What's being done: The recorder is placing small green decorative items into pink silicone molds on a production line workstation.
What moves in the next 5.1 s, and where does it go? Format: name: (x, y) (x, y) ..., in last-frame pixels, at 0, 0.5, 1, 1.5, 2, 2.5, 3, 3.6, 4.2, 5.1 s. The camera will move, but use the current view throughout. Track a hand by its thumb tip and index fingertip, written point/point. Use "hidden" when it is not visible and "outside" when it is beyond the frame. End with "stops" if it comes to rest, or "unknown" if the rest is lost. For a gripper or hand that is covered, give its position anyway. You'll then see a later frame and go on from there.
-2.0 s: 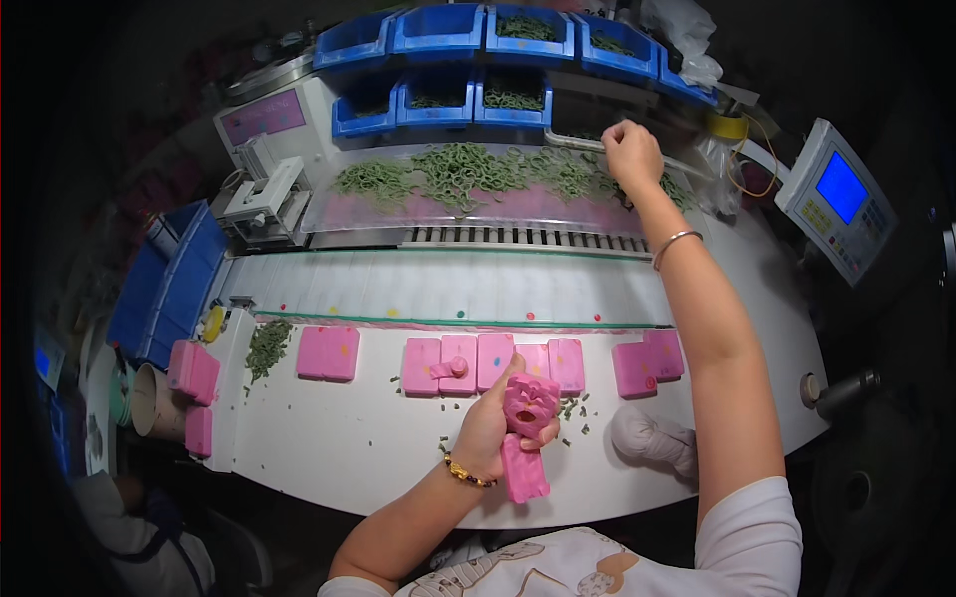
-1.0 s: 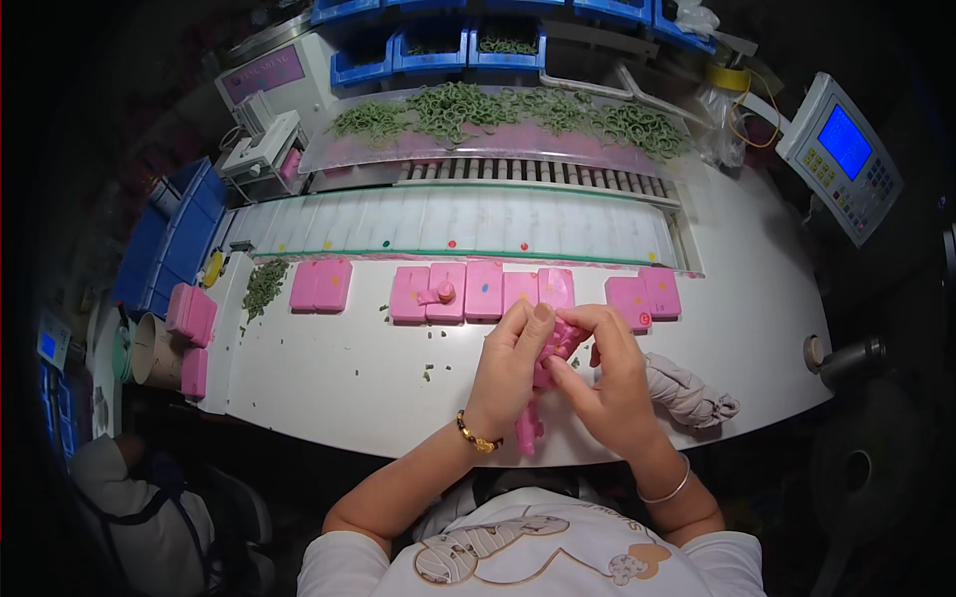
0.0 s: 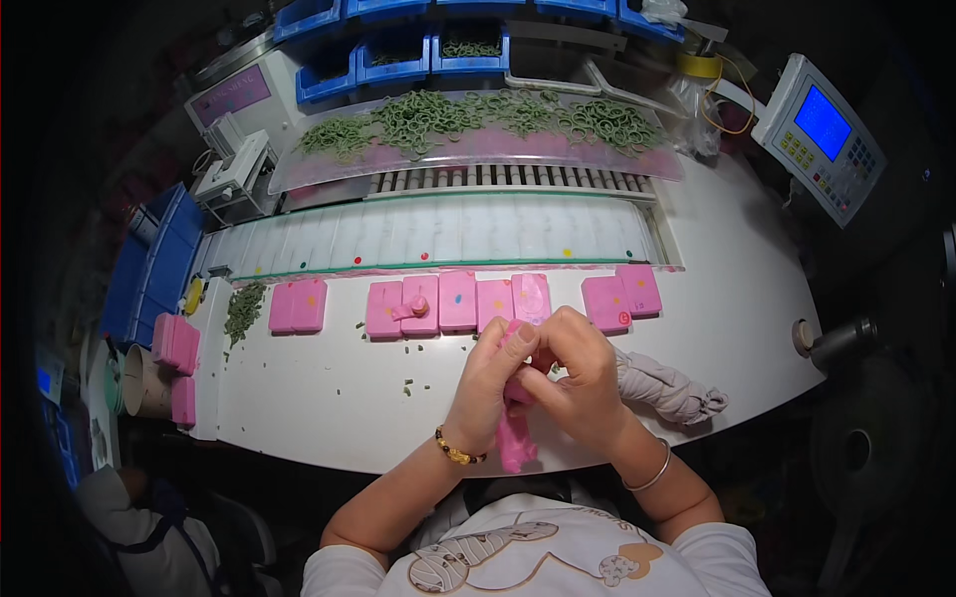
pink silicone mold with a round hole: (517, 400) (493, 353) (508, 351) (478, 344) (360, 364) (371, 368) (436, 339) (489, 324) (515, 362) (531, 325)
twisted gray cloth pouch: (662, 388) (617, 376) (686, 298) (513, 362) (587, 327) stops
small pink mold insert: (411, 309) (411, 309) (411, 309) (411, 309) (411, 309) (490, 276) (580, 240) (503, 335) hidden hidden
left hand: (509, 312)/(534, 348) (469, 306)/(501, 312) (493, 307)/(527, 315) (460, 294)/(499, 276) (308, 288)/(369, 284) (326, 311)/(372, 295) (414, 304)/(439, 289) (492, 357)/(480, 291) (509, 391)/(521, 334) (530, 367)/(497, 314)
right hand: (516, 369)/(525, 350) (591, 378)/(614, 303) (675, 335)/(684, 265) (545, 390)/(496, 362) (500, 329)/(465, 288) (488, 312)/(480, 297) (585, 248)/(579, 245) (525, 347)/(523, 333) (521, 370)/(525, 320) (550, 294)/(537, 287)

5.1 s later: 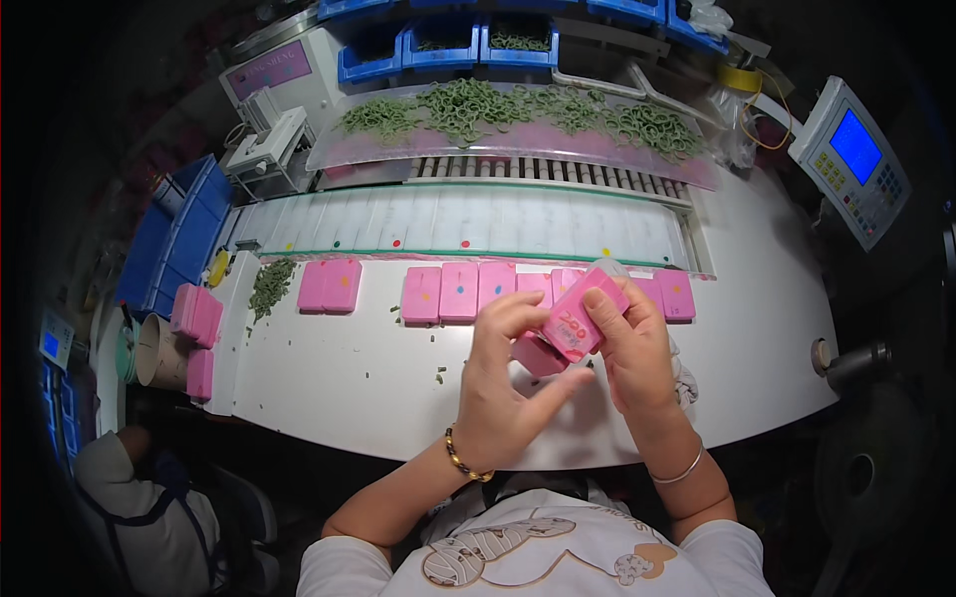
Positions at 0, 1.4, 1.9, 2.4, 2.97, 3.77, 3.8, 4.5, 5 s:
pink silicone mold with a round hole: (575, 321) (554, 372) (550, 387) (552, 340) (578, 352) (583, 372) (586, 380) (454, 209) (413, 197)
left hand: (570, 363)/(545, 308) (551, 332)/(549, 341) (546, 345)/(550, 334) (538, 331)/(537, 318) (548, 361)/(548, 335) (561, 404)/(561, 362) (559, 411)/(561, 367) (455, 220)/(434, 205) (435, 242)/(416, 220)
right hand: (595, 293)/(581, 284) (565, 348)/(562, 335) (570, 341)/(569, 329) (582, 329)/(588, 305) (586, 374)/(610, 324) (586, 402)/(591, 360) (588, 407)/(592, 365) (779, 229)/(795, 205) (845, 216)/(845, 203)

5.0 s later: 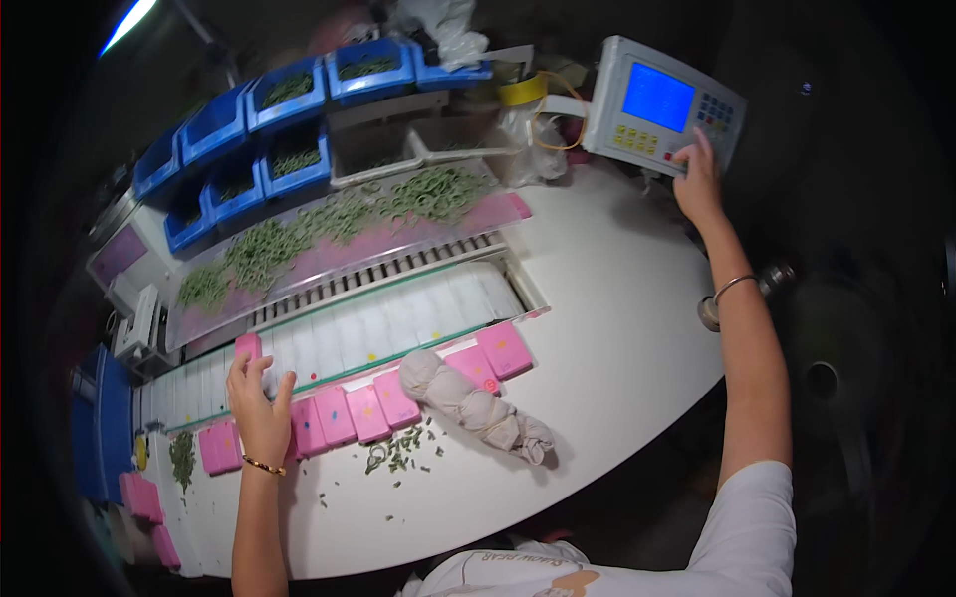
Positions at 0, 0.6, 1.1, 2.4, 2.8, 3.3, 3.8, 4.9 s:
pink silicone mold with a round hole: (248, 352) (170, 395) (170, 395) (170, 395) (170, 395) (170, 395) (170, 395) hidden
pink silicone mold with blue and yellow cavities: hidden hidden hidden (427, 459) (431, 497) (415, 496) (387, 478) (387, 481)
green molded ring piece: hidden hidden hidden hidden hidden hidden (363, 451) (362, 473)
left hand: (286, 380)/(265, 365) (340, 438)/(325, 418) (356, 470)/(349, 459) (442, 481)/(440, 444) (432, 519)/(417, 481) (407, 498)/(406, 475) (336, 445)/(365, 430) (346, 439)/(353, 438)
right hand: (687, 169)/(682, 157) (571, 280)/(557, 239) (544, 235)/(548, 207) (459, 478)/(439, 468) (433, 485)/(439, 505) (428, 500)/(425, 505) (426, 510)/(404, 495) (377, 477)/(365, 454)

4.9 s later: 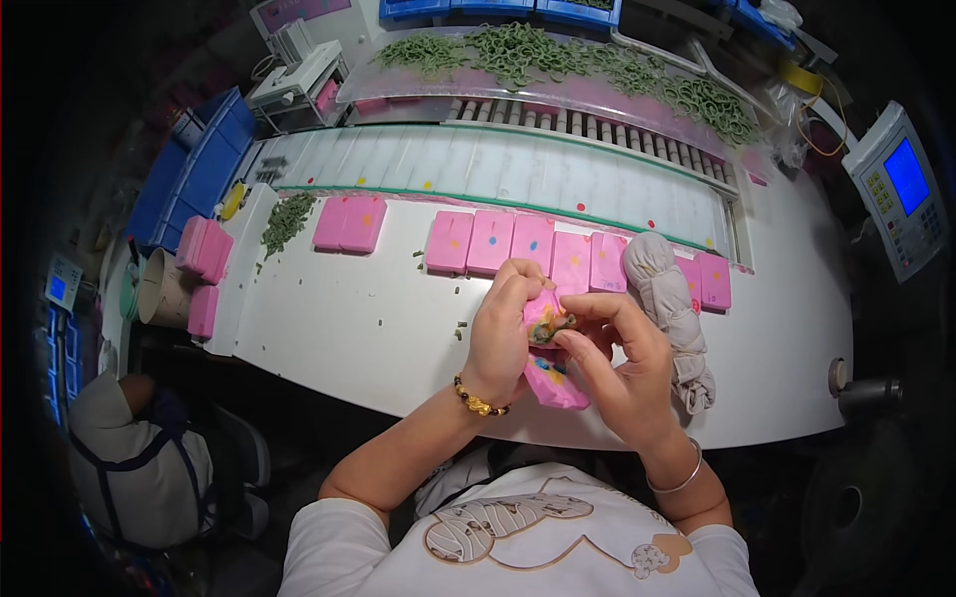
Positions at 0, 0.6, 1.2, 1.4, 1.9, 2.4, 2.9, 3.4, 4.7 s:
pink silicone mold with blue and yellow cavities: (550, 346) (554, 339) (569, 375) (567, 356) (582, 355) (572, 360) (544, 367) (543, 369) (557, 366)
green molded ring piece: (550, 327) (600, 298) (578, 316) (581, 316) (586, 316) (584, 318) (554, 318) (549, 320) (576, 329)
left hand: (529, 280)/(540, 283) (521, 271)/(532, 282) (583, 334)/(587, 306) (581, 329)/(580, 313) (585, 327)/(579, 319) (576, 331)/(577, 317) (559, 343)/(561, 302) (559, 340)/(560, 311) (573, 338)/(568, 321)
right hand: (563, 339)/(569, 307) (596, 303)/(604, 270) (606, 328)/(611, 318) (612, 325)/(613, 310) (601, 319)/(608, 320) (599, 315)/(597, 320) (616, 310)/(619, 314) (612, 316)/(616, 319) (594, 326)/(583, 315)

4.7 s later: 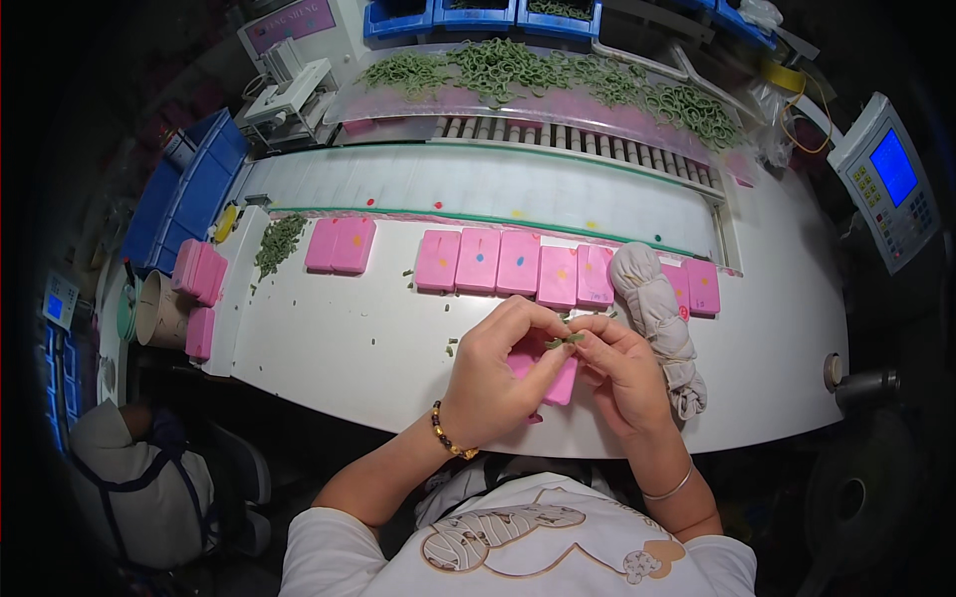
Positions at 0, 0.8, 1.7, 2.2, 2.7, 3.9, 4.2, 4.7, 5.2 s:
twisted gray cloth pouch: (657, 324) (657, 324) (657, 324) (657, 324) (688, 310) (559, 379) (649, 359) (674, 374) (674, 374)
pink silicone mold with blue and yellow cavities: (547, 378) (440, 309) (587, 331) (547, 343) (544, 347) (551, 312) (522, 322) (587, 345) (606, 355)
green molded ring piece: (565, 340) (494, 266) hidden hidden hidden hidden hidden hidden hidden
left hand: (562, 349)/(556, 333) (487, 285)/(483, 280) (548, 267)/(604, 290) (522, 249)/(579, 295) (526, 264)/(576, 311) (504, 312)/(551, 262) (466, 250)/(537, 276) (548, 300)/(561, 301) (579, 340)/(588, 334)
right hand: (582, 336)/(571, 326) (582, 348)/(577, 317) (593, 362)/(575, 331) (625, 362)/(633, 312) (679, 356)/(697, 294) (599, 418)/(561, 382) (665, 392)/(632, 352) (598, 402)/(596, 390) (614, 390)/(612, 380)

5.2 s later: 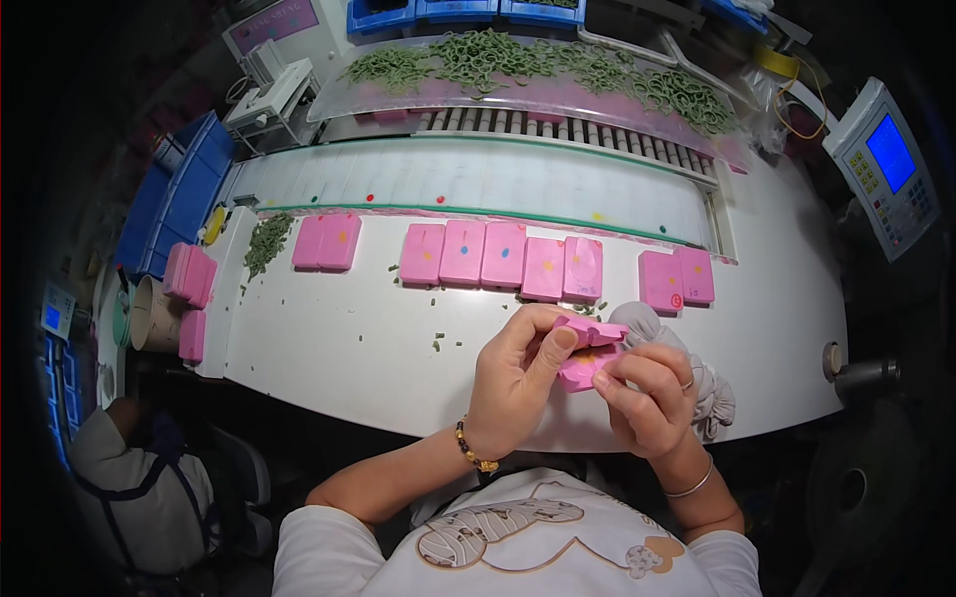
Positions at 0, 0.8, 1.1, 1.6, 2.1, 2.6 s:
pink silicone mold with blue and yellow cavities: (589, 351) (598, 330) (569, 293) (400, 153) (387, 152) (387, 152)
pink silicone mold with a red circle mark: (660, 282) (660, 282) (660, 282) (660, 282) (622, 261) (605, 257)
pink silicone mold with a yellow dot: (695, 276) (695, 276) (695, 276) (695, 276) (658, 268) (666, 255)
left hand: (565, 334)/(576, 328) (547, 325)/(534, 287) (571, 328)/(550, 279) (423, 168)/(401, 154) (510, 258)/(501, 217) (572, 305)/(579, 269)
right hand: (605, 385)/(600, 375) (585, 360)/(613, 318) (581, 308)/(601, 276) (706, 310)/(726, 252) (633, 304)/(648, 240) (666, 291)/(680, 232)

